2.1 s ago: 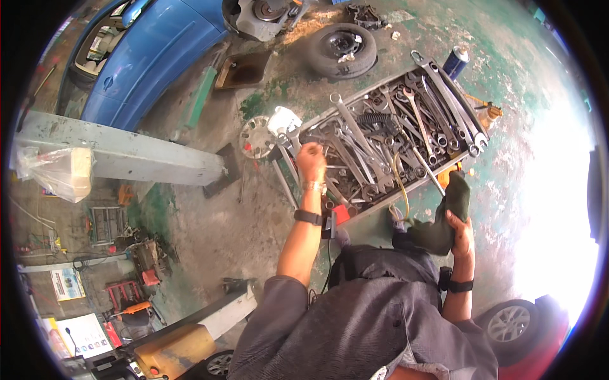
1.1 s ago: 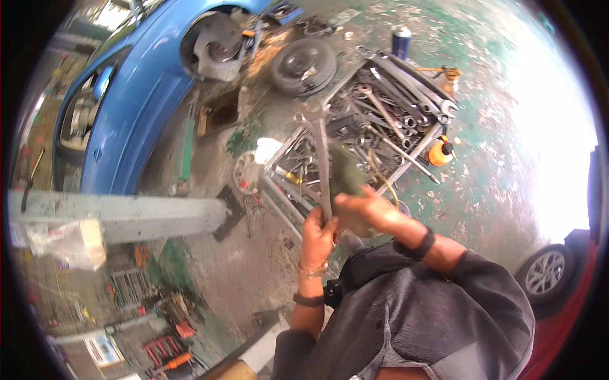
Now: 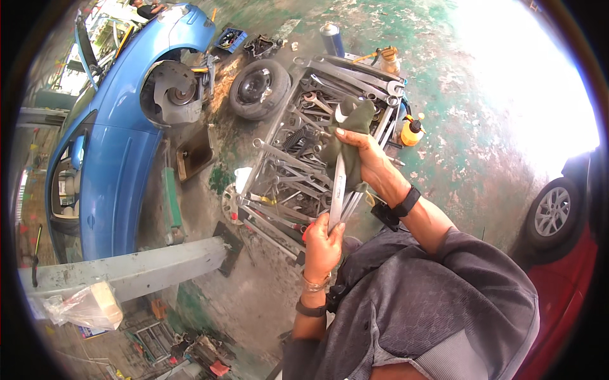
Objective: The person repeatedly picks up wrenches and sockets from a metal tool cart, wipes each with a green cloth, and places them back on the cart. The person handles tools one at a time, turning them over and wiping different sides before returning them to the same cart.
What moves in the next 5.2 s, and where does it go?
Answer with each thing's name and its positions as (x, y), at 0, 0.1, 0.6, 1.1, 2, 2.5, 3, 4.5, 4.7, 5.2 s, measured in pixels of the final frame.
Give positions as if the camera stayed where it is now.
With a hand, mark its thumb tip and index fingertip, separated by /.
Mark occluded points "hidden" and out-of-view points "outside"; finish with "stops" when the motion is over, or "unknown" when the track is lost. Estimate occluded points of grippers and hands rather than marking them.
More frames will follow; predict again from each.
green cloth: (350, 138) (347, 141) (319, 173) (333, 211) (327, 134) (364, 162) (422, 158) (402, 174) (375, 167) (348, 146)
large combination wrench: (339, 180) (343, 184) (311, 186) (263, 231) (267, 203) (307, 191) (302, 189) (295, 182) stops
offset ring wrench: (233, 225) (233, 225) (233, 225) (233, 225) (233, 225) (233, 225) (233, 225) (251, 212) (253, 194) (338, 180)
left hand: (342, 223)/(338, 224) (346, 227)/(345, 229) (298, 206)/(309, 197) (231, 210)/(253, 199) (315, 208)/(325, 221) (336, 195)/(344, 203) (308, 172)/(308, 178) (260, 206)/(263, 205) (279, 206)/(281, 200) (336, 224)/(331, 207)
right hand: (341, 133)/(339, 135) (343, 143)/(337, 146) (323, 210)/(313, 183) (354, 240)/(337, 218) (307, 167)/(304, 145) (379, 86)/(368, 86) (441, 124)/(435, 119) (408, 146)/(402, 143) (382, 148)/(371, 148) (335, 134)/(338, 131)

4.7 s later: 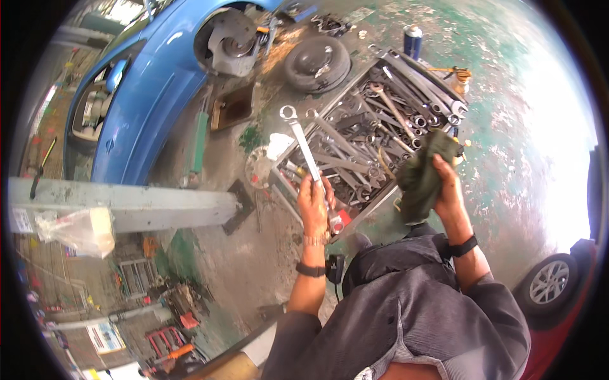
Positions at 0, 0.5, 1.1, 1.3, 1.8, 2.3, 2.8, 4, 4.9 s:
green cloth: (423, 176) (409, 147) (409, 139) (426, 124) (402, 161) (375, 190) (400, 193) (406, 187) (406, 187)
offset ring wrench: (309, 161) (395, 176) (405, 193) (420, 186) (405, 157) (351, 188) (338, 181) (318, 176) (318, 176)
left hand: (319, 182)/(323, 176) (370, 217)/(370, 199) (368, 234)/(371, 215) (378, 230)/(382, 210) (388, 200)/(389, 188) (341, 162)/(354, 181) (310, 152)/(322, 161) (334, 189)/(324, 188) (325, 185)/(323, 193)
right hand: (436, 160)/(425, 157) (403, 131)/(404, 129) (398, 146)/(401, 129) (429, 110)/(422, 107) (390, 166)/(395, 156) (382, 213)/(383, 197) (396, 202)/(394, 194) (409, 187)/(407, 178) (408, 190)/(407, 184)

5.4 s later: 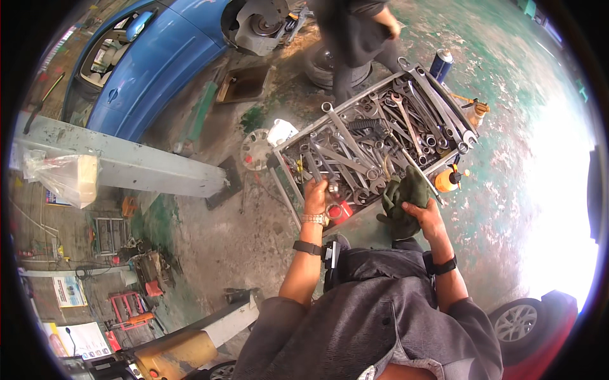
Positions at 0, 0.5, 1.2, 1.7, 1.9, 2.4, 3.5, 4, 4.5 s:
green cloth: (403, 201) (411, 195) (440, 135) (402, 164) (428, 151) (471, 148) (363, 186) (343, 195) (383, 188)
long offset ring wrench: (317, 179) (339, 163) (434, 172) (430, 164) (430, 177) (453, 191) (388, 162) (328, 190) (324, 194)
left hand: (328, 180)/(329, 179) (347, 181)/(347, 174) (367, 207)/(371, 210) (361, 202)/(359, 195) (346, 212)/(344, 198) (340, 231)/(348, 224) (337, 155)/(347, 150) (259, 153)/(275, 172) (239, 168)/(260, 188)
right hand: (406, 203)/(405, 196) (425, 175)/(415, 170) (459, 105)/(447, 97) (399, 141)/(403, 134) (441, 118)/(445, 112) (463, 137)/(467, 117) (370, 195)/(358, 186) (352, 212)/(358, 198) (376, 181)/(376, 177)

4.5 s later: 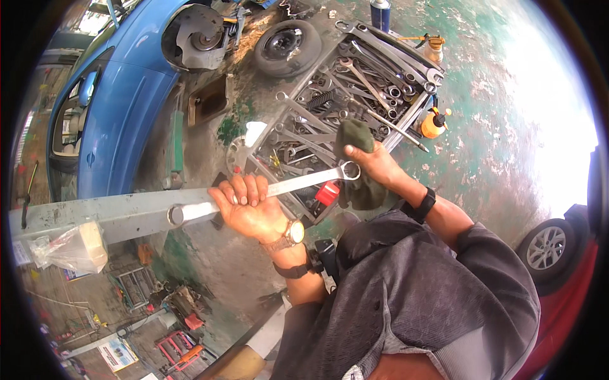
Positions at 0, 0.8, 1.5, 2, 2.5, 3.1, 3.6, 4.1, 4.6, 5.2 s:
green cloth: (357, 157) (430, 161) (426, 158) (429, 160) (419, 158) (369, 121) (343, 146) (394, 128) (370, 106) (369, 112)
long offset ring wrench: (266, 191) (322, 139) (316, 148) stops
T-handle socket wrench: hidden hidden (274, 179) (277, 180) (259, 187) (285, 167) (289, 168) (275, 170) (298, 141) (280, 107)
left hand: (206, 189)/(230, 200) (292, 139)/(295, 138) (299, 174)/(295, 177) (291, 170)/(291, 176) (265, 179)/(266, 181) (270, 165)/(278, 167) (288, 155)/(313, 151) (279, 154)/(304, 152) (352, 153)/(342, 129) (331, 160)/(334, 171)
right hand: (347, 152)/(347, 148) (441, 129)/(437, 122) (431, 134)/(429, 128) (434, 137)/(431, 133) (419, 138)/(418, 131) (366, 127)/(362, 114) (333, 157)/(325, 138) (381, 129)/(378, 115) (365, 102)/(356, 106) (373, 83)/(362, 95)

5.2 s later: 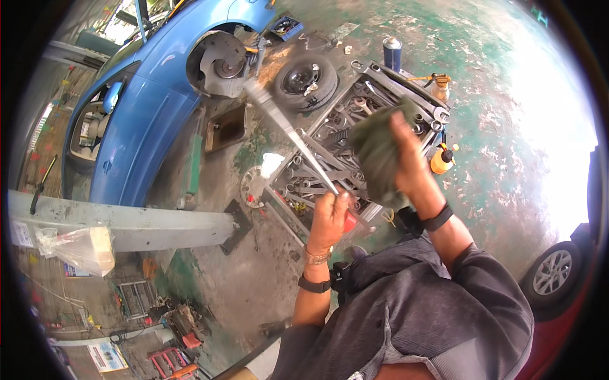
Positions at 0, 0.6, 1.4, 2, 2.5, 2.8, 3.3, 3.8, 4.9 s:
green cloth: (379, 152) (398, 125) (366, 166) (414, 124) (429, 129) (414, 119) (350, 196) (348, 190) (454, 201)
T-handle socket wrench: (300, 144) (363, 168) (385, 149) (378, 177) (384, 186) (383, 175) (378, 163) (316, 171) (315, 167)
left hand: (343, 194)/(346, 205) (310, 225)/(332, 220) (326, 190)/(343, 172) (310, 211)/(322, 234) (319, 200)/(330, 228) (320, 219)/(334, 231) (306, 198)/(327, 195) (310, 175)/(327, 166) (304, 156)/(311, 163)
right hand: (383, 126)/(373, 136) (409, 96)/(399, 95) (345, 179)/(346, 161) (413, 100)/(409, 100) (466, 114)/(449, 115) (412, 104)/(406, 113) (328, 211)/(336, 200) (344, 218)/(339, 204) (467, 179)/(470, 167)

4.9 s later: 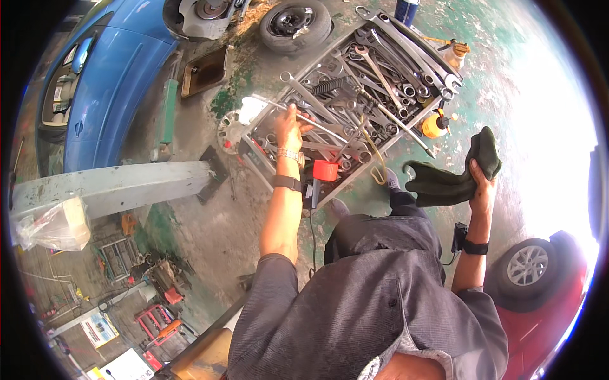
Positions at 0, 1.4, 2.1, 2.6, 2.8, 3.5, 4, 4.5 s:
green cloth: (455, 179) (437, 177) (416, 149) (374, 131) (393, 107) (362, 129) (383, 127) (360, 137)
T-handle socket wrench: (303, 118) (304, 140) stops
small combination wrench: hidden (288, 160) (287, 163) (371, 170) (381, 161) (347, 159) (358, 156) (346, 155)
left hand: (290, 104)/(297, 112) (296, 152)/(294, 155) (288, 166)/(292, 168) (368, 180)/(366, 186) (375, 183)/(373, 189) (351, 173)/(352, 165) (352, 178)/(357, 171) (334, 171)/(352, 174)
right hand: (473, 160)/(477, 147) (447, 163)/(454, 145) (438, 131)/(426, 124) (374, 137)/(368, 114) (388, 108)/(385, 102) (343, 135)/(349, 125) (378, 97)/(372, 101) (348, 155)/(340, 140)

